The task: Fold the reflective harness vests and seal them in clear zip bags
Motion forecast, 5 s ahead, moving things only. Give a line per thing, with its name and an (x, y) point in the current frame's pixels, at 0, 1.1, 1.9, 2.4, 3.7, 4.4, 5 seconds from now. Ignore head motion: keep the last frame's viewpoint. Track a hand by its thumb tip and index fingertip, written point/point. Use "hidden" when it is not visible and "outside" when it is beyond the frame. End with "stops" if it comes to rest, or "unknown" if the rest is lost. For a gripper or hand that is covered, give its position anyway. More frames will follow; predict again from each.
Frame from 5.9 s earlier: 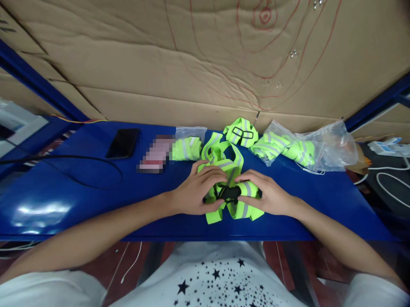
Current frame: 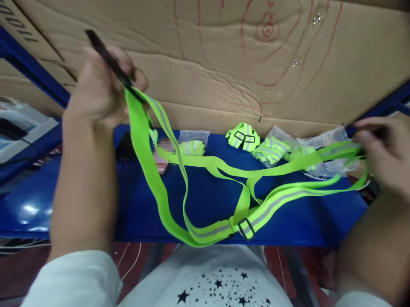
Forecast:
neon reflective harness vest: (234, 194) (219, 204) (219, 198) (216, 210) (241, 182) (242, 179) (239, 190)
left hand: (85, 25)/(120, 67) (233, 166)/(227, 159) (241, 149)/(222, 148) (249, 152)/(242, 148) (274, 135)/(268, 115) (274, 159)/(273, 139) (266, 170)/(269, 159)
right hand: (354, 132)/(352, 123) (255, 142)/(241, 124) (265, 108)/(250, 87) (235, 152)/(233, 78) (265, 104)/(243, 97) (266, 99)/(266, 114) (243, 146)/(241, 125)

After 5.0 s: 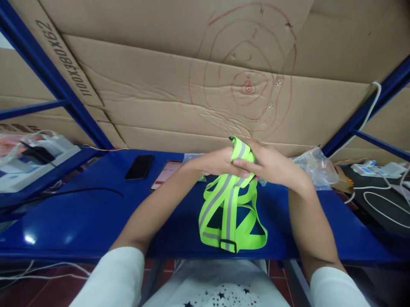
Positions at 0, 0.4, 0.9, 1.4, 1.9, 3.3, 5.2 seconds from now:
neon reflective harness vest: (234, 196) (244, 191) (235, 179) (242, 160) (235, 164) (236, 171) (232, 195)
left hand: (253, 179)/(256, 171) (262, 179)/(263, 179) (255, 172)/(254, 174) (252, 176)/(254, 173) (249, 174)/(253, 172) (253, 169)/(250, 162) (239, 206)/(235, 184)
right hand: (236, 162)/(234, 147) (246, 149)/(251, 155) (243, 137)/(239, 141) (250, 131)/(252, 140) (240, 143)/(238, 128) (233, 157)/(233, 143) (230, 179)/(223, 186)

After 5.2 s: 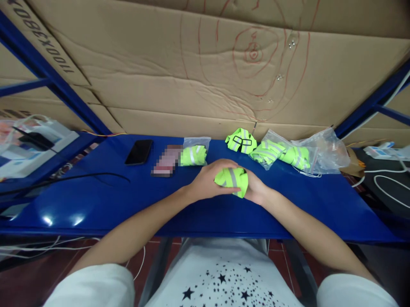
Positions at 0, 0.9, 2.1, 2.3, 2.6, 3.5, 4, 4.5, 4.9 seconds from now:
neon reflective harness vest: (233, 180) (225, 170) (232, 170) (228, 166) (231, 169) (230, 170) (228, 167) (228, 166) (225, 163)
clear zip bag: (329, 149) (329, 149) (324, 146) (300, 130) (259, 152) (255, 154) (258, 153) (253, 155) (248, 158)
left hand: (240, 190)/(236, 168) (226, 158)/(216, 155) (238, 175)/(227, 160) (236, 170)/(225, 155) (235, 178)/(222, 157) (235, 177)/(226, 162) (235, 172)/(221, 159) (233, 174)/(224, 157) (234, 171)/(222, 155)
right hand: (232, 164)/(224, 170) (217, 183)/(221, 166) (329, 126)/(325, 127) (305, 127)/(305, 126) (245, 167)/(242, 165) (243, 170)/(244, 164) (244, 165)/(252, 161) (244, 164)/(248, 165) (237, 177)/(229, 174)

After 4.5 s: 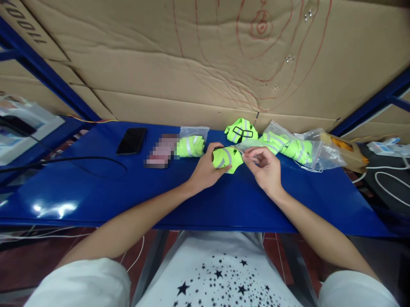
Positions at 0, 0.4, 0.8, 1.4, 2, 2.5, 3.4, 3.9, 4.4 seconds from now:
neon reflective harness vest: (227, 159) (223, 155) (220, 152) (220, 153) (234, 174) (232, 170) (237, 171) (239, 171) (245, 173)
clear zip bag: (256, 148) (251, 152) (256, 139) (252, 148) (258, 168) (250, 183) (252, 185) (251, 188) (256, 200)
left hand: (232, 167)/(223, 149) (233, 164)/(221, 147) (231, 153)/(225, 143) (230, 151)/(219, 146) (237, 192)/(235, 163) (230, 162)/(231, 152) (235, 170)/(242, 155) (237, 172)/(242, 156) (238, 185)/(241, 185)
right hand: (244, 158)/(249, 158) (237, 171)/(228, 168) (239, 161)/(239, 157) (229, 169)/(228, 174) (231, 186)/(233, 165) (234, 167)/(234, 165) (241, 160)/(235, 160) (248, 155)/(238, 155) (244, 163)/(241, 149)

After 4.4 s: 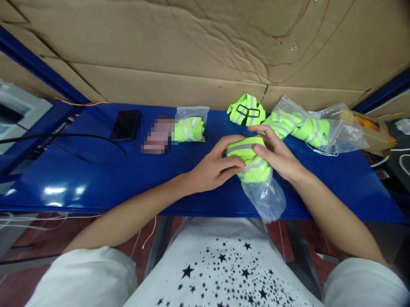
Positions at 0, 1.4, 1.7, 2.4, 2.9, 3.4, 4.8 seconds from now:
neon reflective harness vest: (250, 159) (240, 168) (235, 170) (224, 183) (224, 168) (221, 177) (228, 134)
clear zip bag: (263, 189) (229, 174) (227, 176) (223, 184) (221, 171) (217, 175) (228, 134)
left hand: (242, 172)/(245, 172) (248, 178)/(246, 150) (249, 175)/(246, 152) (249, 173)/(243, 170) (240, 151)/(240, 146) (244, 163)/(241, 156) (211, 117)/(217, 120)
right hand: (250, 148)/(246, 131) (245, 158)/(245, 155) (238, 160)/(241, 161) (247, 176)/(226, 164) (242, 164)/(240, 159) (245, 170)/(243, 172) (250, 142)/(250, 136)

